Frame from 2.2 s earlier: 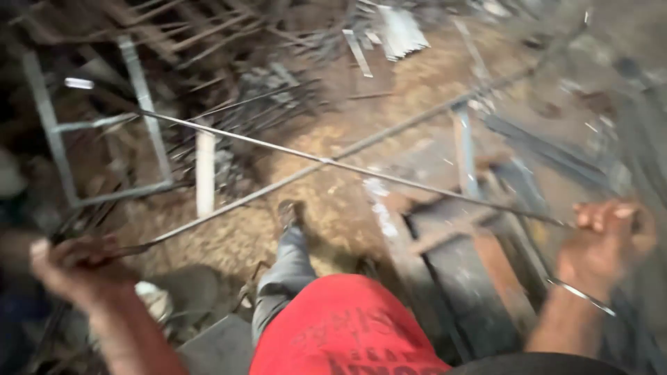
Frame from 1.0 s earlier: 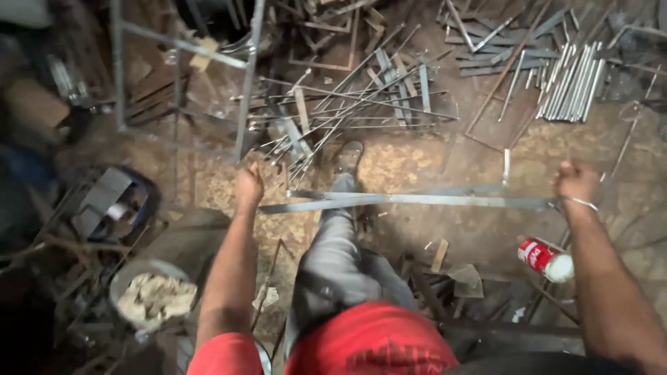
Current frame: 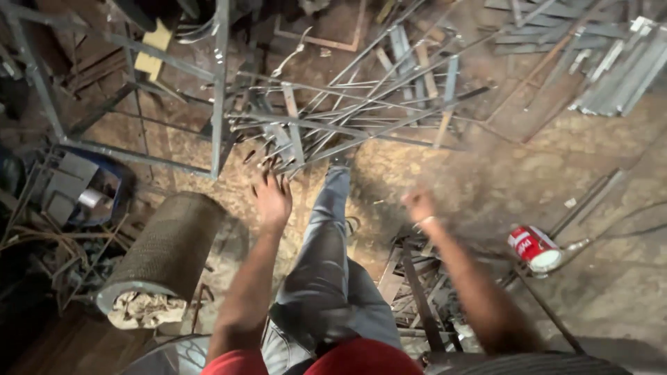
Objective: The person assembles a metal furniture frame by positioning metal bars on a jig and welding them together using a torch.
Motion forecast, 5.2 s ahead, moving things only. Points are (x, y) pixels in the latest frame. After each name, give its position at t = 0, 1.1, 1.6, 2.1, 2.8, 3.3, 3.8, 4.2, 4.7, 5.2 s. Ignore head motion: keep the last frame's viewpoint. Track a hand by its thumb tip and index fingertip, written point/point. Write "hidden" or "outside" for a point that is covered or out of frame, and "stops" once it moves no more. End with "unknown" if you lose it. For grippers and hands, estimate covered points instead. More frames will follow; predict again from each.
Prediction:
left hand: (286, 181)/(272, 168) (288, 178)/(280, 172) (296, 163)/(284, 161) (330, 146)/(325, 145) (416, 138)/(408, 132) (450, 201)/(450, 186) (659, 185)/(655, 167) outside outside outside
right hand: (395, 188)/(402, 185) (387, 273)/(394, 266) (395, 291)/(399, 288) (411, 250)/(418, 245) (426, 274)/(434, 276) (482, 359)/(490, 359) outside outside outside outside

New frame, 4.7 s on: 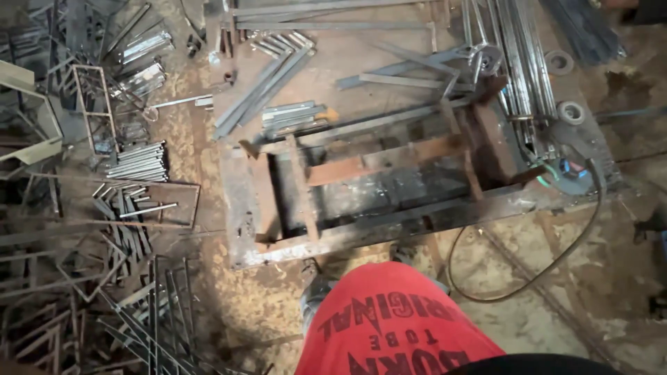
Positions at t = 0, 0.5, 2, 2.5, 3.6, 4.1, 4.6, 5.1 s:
long flat metal bar with end rods: (333, 26) (333, 26) (333, 26) (333, 26) (345, 33) stops
long flat metal bar with end rods: (333, 9) (333, 9) (333, 9) (333, 9) (333, 9) (333, 9) (331, 12) (333, 28)
left hand: (76, 156)/(58, 117) (320, 95)/(294, 67) (330, 135)/(321, 138) (332, 137)/(325, 157) (338, 141)/(328, 158) (338, 141)/(328, 157) (339, 144)/(327, 161) (341, 147)/(327, 162)
right hand: (530, 195)/(531, 190) (600, 172)/(600, 166) (462, 216)/(459, 200) (438, 91)/(430, 87) (349, 54)/(358, 35) (348, 52)/(352, 43) (346, 22)/(350, 4) (352, 38)/(352, 23)

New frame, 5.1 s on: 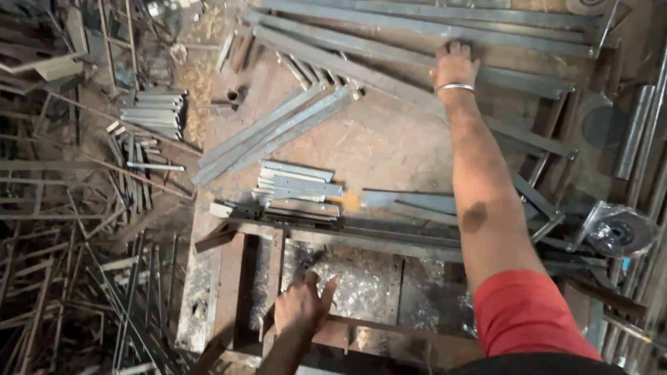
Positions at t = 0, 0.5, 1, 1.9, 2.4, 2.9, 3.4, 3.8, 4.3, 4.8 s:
long flat metal bar with end rods: (412, 94) (412, 94) (412, 94) (412, 94) (412, 94) (412, 94) (412, 94) (412, 94) (408, 95) (365, 143)
long flat metal bar with end rods: (438, 12) (438, 12) (436, 12) (441, 43) (450, 39) (454, 39) (452, 40) (451, 42) (406, 59) (406, 59)
right hand: (432, 74)/(441, 51) (424, 74)/(438, 60) (430, 45)/(450, 2) (429, 53)/(445, 38) (432, 46)/(450, 30) (436, 49)/(455, 37) (436, 49)/(453, 36) (431, 49)/(455, 27) (412, 100)/(422, 89) (387, 144)/(393, 133)

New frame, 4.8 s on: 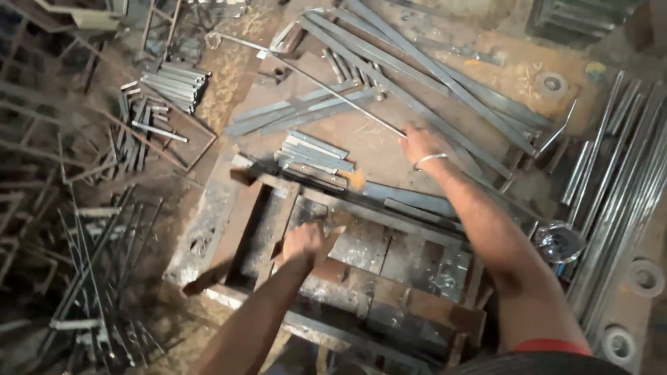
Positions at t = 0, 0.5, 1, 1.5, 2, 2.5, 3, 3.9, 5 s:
long flat metal bar with end rods: (391, 127) (382, 222) (366, 311) (323, 326) (367, 289) (362, 291) (355, 301) (352, 300) (340, 304)
left hand: (345, 228)/(318, 238) (340, 230)/(329, 229) (163, 322)/(159, 308) (185, 295)/(186, 287) (190, 282)/(192, 276) (182, 284)/(183, 280) (183, 292)/(185, 285) (189, 290)/(185, 276) (187, 295)/(186, 281)
right hand: (401, 139)/(407, 133) (449, 265)/(472, 253) (456, 353)/(485, 352) (414, 305)/(429, 287) (394, 288)/(409, 281) (387, 292)/(404, 285) stops

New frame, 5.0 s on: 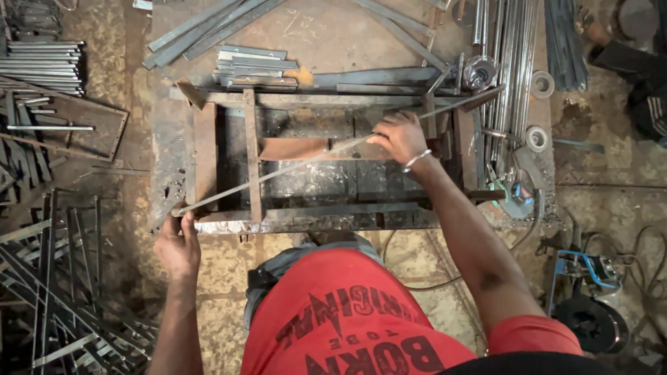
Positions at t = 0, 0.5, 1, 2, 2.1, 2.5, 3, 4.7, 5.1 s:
long flat metal bar with end rods: (336, 150) (342, 148) (353, 145) (341, 143) (344, 144) (339, 145) (346, 144) (327, 145) (329, 152)
left hand: (189, 212)/(181, 203) (188, 214)/(179, 201) (198, 200)/(190, 198) (179, 199)/(174, 193) (173, 202)/(161, 197) (178, 207)/(169, 203) (178, 200)/(170, 194) (200, 211)/(184, 210) (201, 211)/(186, 218)
right hand: (371, 139)/(377, 132) (389, 134)/(396, 118) (451, 116)/(458, 99) (444, 110)/(452, 100) (447, 109)/(455, 98) (450, 106)/(458, 95) (446, 110)/(458, 103) (454, 105)/(454, 97) (448, 109)/(448, 102)

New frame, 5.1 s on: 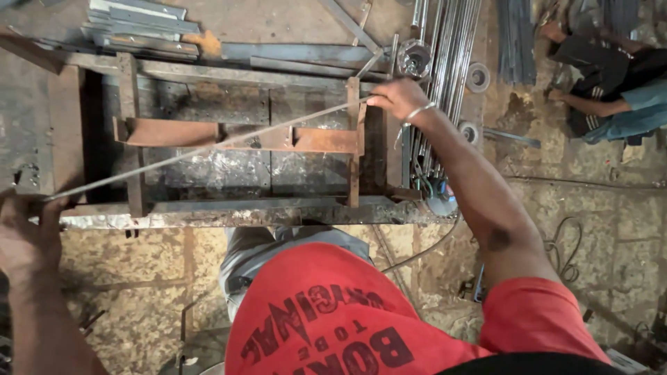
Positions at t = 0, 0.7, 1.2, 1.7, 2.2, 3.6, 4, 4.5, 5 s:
long flat metal bar with end rods: (231, 142) (263, 136) (261, 140) (255, 136) (267, 132) (255, 131) (255, 137) (266, 140) (261, 137)
left hand: (63, 205)/(40, 213) (46, 163)/(23, 159) (85, 153)/(74, 163) (84, 145)/(75, 162) (89, 148)/(75, 165) (95, 149)/(86, 163) (119, 156)/(110, 164) (106, 158)/(94, 167) (88, 141)/(87, 140)
right hand: (371, 102)/(374, 94) (337, 73)/(345, 66) (298, 96)/(318, 91) (297, 98)/(319, 96) (277, 99)/(288, 86) outside/(199, 342) (302, 90)/(317, 82) (307, 80)/(332, 87) (306, 87)/(328, 98)

